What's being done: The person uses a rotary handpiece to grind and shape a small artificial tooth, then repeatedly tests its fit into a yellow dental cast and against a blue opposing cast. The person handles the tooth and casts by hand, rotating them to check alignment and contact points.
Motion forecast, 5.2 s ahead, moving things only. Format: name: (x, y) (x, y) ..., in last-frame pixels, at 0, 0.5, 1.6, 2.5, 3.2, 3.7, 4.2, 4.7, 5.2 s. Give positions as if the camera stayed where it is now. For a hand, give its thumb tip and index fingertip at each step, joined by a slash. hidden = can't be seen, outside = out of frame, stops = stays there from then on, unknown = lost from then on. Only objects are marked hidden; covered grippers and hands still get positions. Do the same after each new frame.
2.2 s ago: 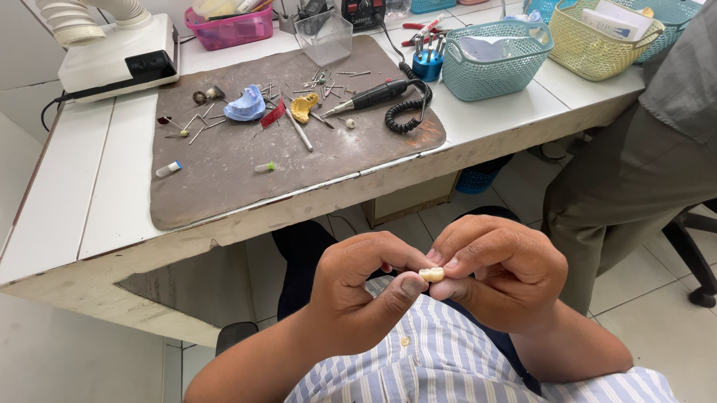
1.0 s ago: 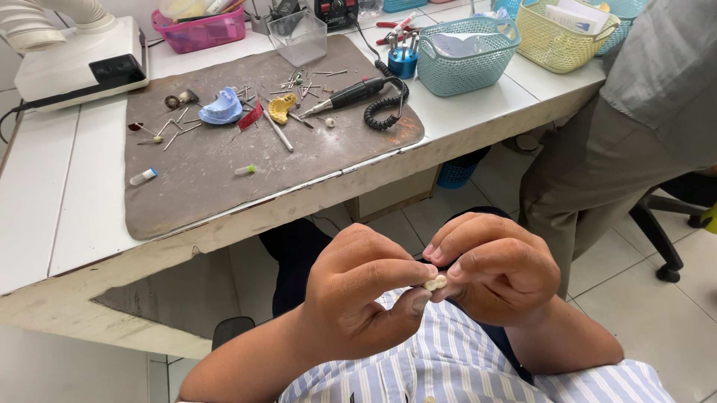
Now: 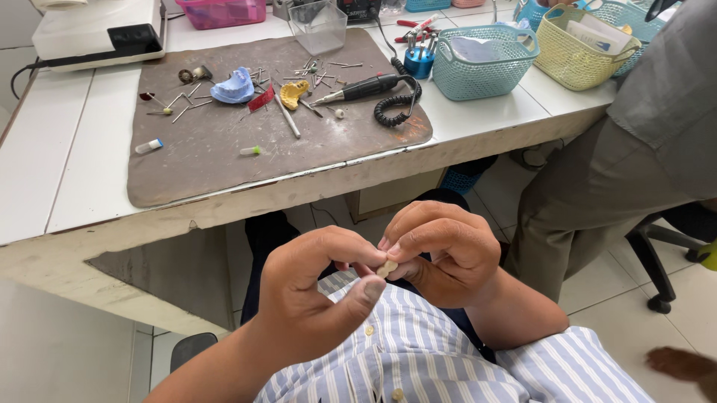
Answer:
small white artificial tooth: (387, 269) (376, 259) (379, 261) (393, 262) (401, 267) (408, 272) stops
left hand: (381, 284)/(377, 259) (368, 270)/(373, 248) (375, 279)/(360, 258) (390, 279)/(375, 255) (397, 281)/(385, 259) (401, 288)/(393, 264) (401, 287)/(395, 268) (401, 286)/(395, 268) (398, 277)/(401, 259)
right hand: (389, 281)/(393, 250) (380, 270)/(388, 246) (386, 262)/(383, 238) (402, 269)/(402, 240) (408, 275)/(412, 246) (408, 278)/(420, 254) (407, 286)/(419, 257) (405, 288)/(418, 258) (400, 280)/(418, 260)

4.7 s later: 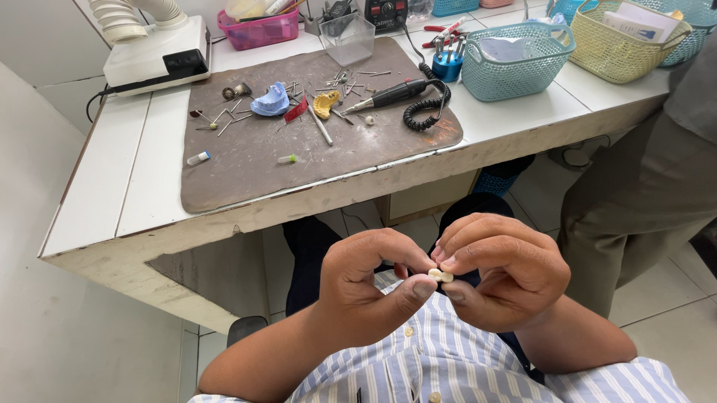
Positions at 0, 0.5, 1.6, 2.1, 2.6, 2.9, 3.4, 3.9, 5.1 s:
small white artificial tooth: (440, 275) (437, 273) (438, 276) (443, 272) (441, 270) (442, 270) (426, 258) (606, 111) (467, 188)
yellow dental cast: (325, 103) (325, 103) (325, 103) (325, 103) (325, 103) (325, 103) (325, 103) (325, 103) (290, 53)
left hand: (433, 287)/(426, 269) (429, 278)/(432, 260) (431, 282)/(434, 264) (434, 284)/(432, 265) (434, 283)/(428, 263) (433, 284)/(427, 266) (425, 265)/(415, 253) (337, 101)/(320, 80) (282, 66)/(271, 60)
right hand: (437, 289)/(450, 258) (431, 281)/(450, 261) (429, 288)/(450, 262) (439, 284)/(453, 254) (435, 281)/(449, 252) (441, 282)/(449, 251) (423, 264)/(434, 244) (602, 112)/(608, 115) (471, 193)/(477, 178)

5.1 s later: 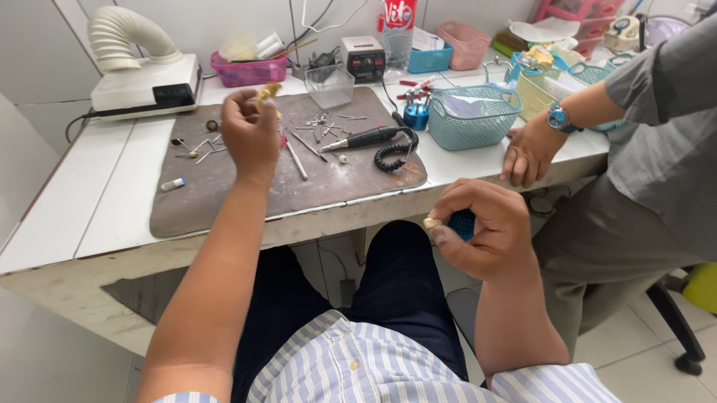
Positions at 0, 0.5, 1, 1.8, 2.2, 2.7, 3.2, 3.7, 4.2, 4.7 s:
small white artificial tooth: (431, 223) (406, 233) (385, 287) (395, 264) (389, 259) (384, 262) (385, 258) (384, 258) (376, 256) (377, 256)
yellow dental cast: (269, 93) (294, 241) (356, 304) (354, 305) (343, 298) (341, 294) (342, 293) (342, 293) (334, 287) (336, 291)
left hand: (268, 97)/(258, 90) (283, 222)/(299, 211) (352, 284)/(360, 261) (373, 325)/(373, 252) (362, 315)/(359, 257) (366, 317)/(361, 255) (375, 313)/(363, 247) (371, 314)/(364, 247) (355, 294)/(358, 241) (350, 298)/(356, 241)
right hand: (435, 227)/(440, 214) (411, 239)/(413, 226) (387, 296)/(390, 278) (399, 270)/(404, 253) (403, 260)/(394, 255) (394, 266)/(390, 261) (392, 263)/(391, 255) (388, 265)/(395, 260) (420, 269)/(456, 200) (374, 298)/(390, 239)

